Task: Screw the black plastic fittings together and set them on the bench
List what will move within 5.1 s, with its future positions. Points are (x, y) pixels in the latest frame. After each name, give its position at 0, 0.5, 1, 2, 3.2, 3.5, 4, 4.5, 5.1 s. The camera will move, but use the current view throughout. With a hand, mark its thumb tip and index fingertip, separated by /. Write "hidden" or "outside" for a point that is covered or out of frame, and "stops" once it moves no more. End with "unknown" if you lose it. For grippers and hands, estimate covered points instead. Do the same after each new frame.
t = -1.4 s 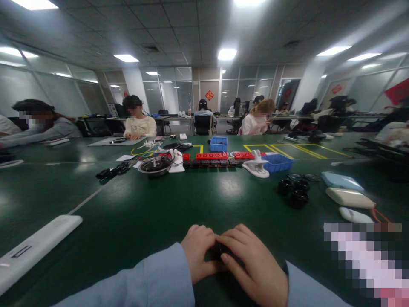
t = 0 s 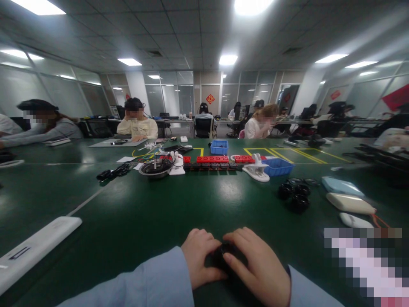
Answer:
left hand: (228, 280)/(219, 257) (229, 275)/(216, 259) (229, 275)/(217, 258) (228, 276)/(217, 258) (222, 273)/(221, 257) (227, 280)/(222, 256) (227, 276)/(218, 259) stops
right hand: (226, 252)/(222, 246) (226, 261)/(219, 253) (228, 263)/(219, 253) (228, 265)/(218, 255) (224, 287)/(227, 299) (232, 238)/(228, 240) (227, 259)/(220, 250) stops

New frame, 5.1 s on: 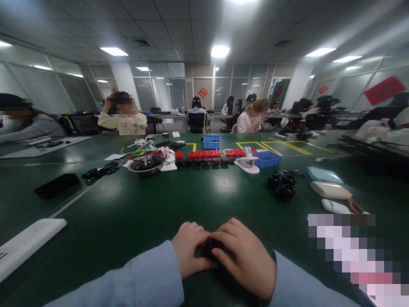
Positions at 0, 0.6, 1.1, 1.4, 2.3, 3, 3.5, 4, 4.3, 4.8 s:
black plastic threaded fitting: (206, 251) (206, 251) (206, 250) (207, 250) (202, 251) (210, 247) (210, 246) (212, 246) (207, 239) (203, 231)
black plastic cap nut: (212, 245) (210, 245) (212, 245) (214, 245) (209, 250) (223, 232) (219, 241) (233, 216) (234, 213) (229, 217)
left hand: (216, 265)/(207, 250) (217, 263)/(206, 250) (214, 263)/(210, 251) (210, 260)/(208, 250) (209, 260)/(207, 246) (215, 263)/(207, 249) (217, 261)/(206, 248) (215, 262)/(212, 243) (209, 252)/(207, 235) (204, 240)/(202, 227)
right hand: (216, 249)/(207, 242) (211, 260)/(206, 246) (210, 279)/(203, 266) (216, 297)/(213, 290) (203, 271)/(198, 239) (218, 242)/(218, 227) (210, 253)/(213, 237) (231, 224)/(229, 209) (233, 220)/(240, 223) (231, 224)/(229, 213)

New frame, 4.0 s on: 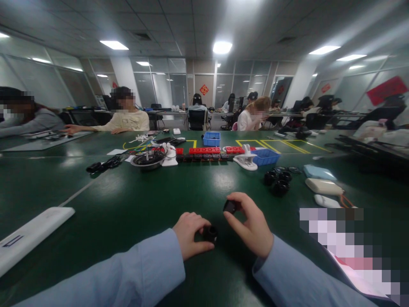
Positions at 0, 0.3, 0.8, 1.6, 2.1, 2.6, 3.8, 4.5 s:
black plastic threaded fitting: (210, 234) (206, 227) (203, 221) (202, 221) (203, 220) (202, 220) (219, 204) (286, 219)
black plastic cap nut: (230, 206) (231, 204) (227, 208) (226, 212) (222, 223) stops
left hand: (213, 247)/(210, 231) (207, 239)/(205, 225) (203, 229)/(201, 218) (203, 229)/(202, 217) (204, 228)/(202, 218) (204, 229)/(201, 217) (202, 232)/(200, 199) (202, 232)/(199, 200)
right hand: (228, 213)/(227, 200) (230, 210)/(237, 212) (228, 214)/(226, 204) (228, 220)/(220, 203) (225, 233)/(215, 218) (216, 229)/(215, 213) (215, 206)/(218, 200) (285, 217)/(287, 214)

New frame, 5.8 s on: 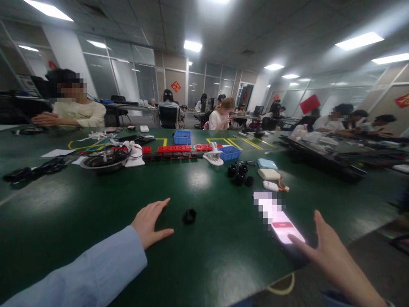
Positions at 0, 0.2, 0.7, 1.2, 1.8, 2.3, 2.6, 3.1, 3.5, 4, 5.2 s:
black plastic cap nut: (189, 217) (189, 217) (189, 217) (189, 217) (178, 210) (225, 191) (255, 178) (264, 169) (257, 168) (253, 175) hidden
smartphone with lit screen: (279, 219) (279, 219) (276, 219) (274, 217) (274, 217) (274, 217) (274, 217) (274, 217) (274, 217) (274, 217) (270, 215)
right hand: (289, 235)/(317, 214) (283, 241)/(313, 220) (280, 234)/(302, 213) (280, 231)/(302, 211) (172, 214)/(175, 197) (190, 198)/(182, 197) (255, 172)/(248, 168) (259, 163)/(259, 164) (252, 167)/(254, 165) (250, 177)/(248, 169) (260, 213)/(275, 196)

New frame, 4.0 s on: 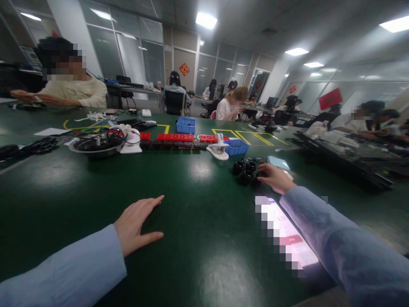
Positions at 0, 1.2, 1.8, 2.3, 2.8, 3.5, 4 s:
smartphone with lit screen: (285, 231) (281, 228) (305, 224) (327, 226) (342, 230) (320, 236) hidden
left hand: (160, 229)/(161, 197) (163, 228)/(163, 196) (168, 225)/(167, 195) (275, 185)/(302, 195) (269, 184)/(315, 201) (264, 188)/(307, 202) unknown
right hand: (258, 178)/(257, 168) (267, 222)/(287, 204) (285, 221)/(318, 200) (287, 221)/(345, 208) (291, 223)/(343, 209) (332, 215)/(314, 197) (310, 247)/(323, 218)

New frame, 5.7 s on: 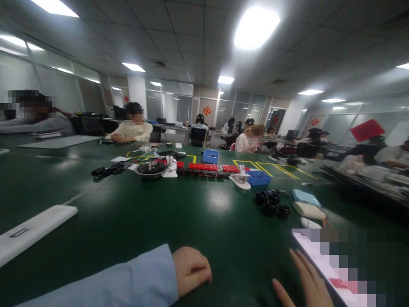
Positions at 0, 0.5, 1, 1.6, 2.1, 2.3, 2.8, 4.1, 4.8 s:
left hand: (208, 272)/(209, 282) (206, 284)/(195, 293) (208, 278)/(200, 294) (206, 288)/(211, 284) (204, 286)/(205, 292) (204, 286)/(206, 294) (205, 287)/(212, 289) (204, 273)/(187, 286) (205, 274)/(189, 286)

